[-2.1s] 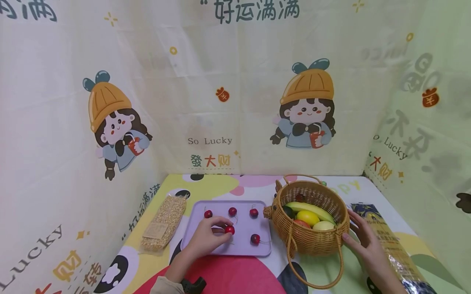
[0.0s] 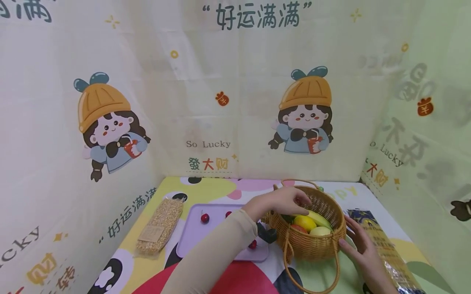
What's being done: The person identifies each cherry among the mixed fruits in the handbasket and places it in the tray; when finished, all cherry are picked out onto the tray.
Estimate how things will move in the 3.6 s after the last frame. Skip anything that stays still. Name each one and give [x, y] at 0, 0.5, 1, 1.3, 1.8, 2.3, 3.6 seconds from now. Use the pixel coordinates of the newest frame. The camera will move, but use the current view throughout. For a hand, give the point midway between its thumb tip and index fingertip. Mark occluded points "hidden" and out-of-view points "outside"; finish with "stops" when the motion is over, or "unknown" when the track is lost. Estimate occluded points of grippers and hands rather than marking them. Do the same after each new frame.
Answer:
red cherry: [303, 207] [308, 212] [314, 217] [313, 213] [312, 207] [302, 196] [205, 228]
left hand: [312, 211] [312, 209] [313, 219] [324, 225] [317, 215] [306, 201] [206, 231]

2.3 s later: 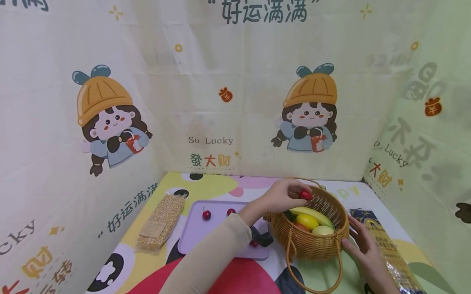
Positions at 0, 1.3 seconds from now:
red cherry: [306, 195] [207, 226]
left hand: [311, 200] [209, 228]

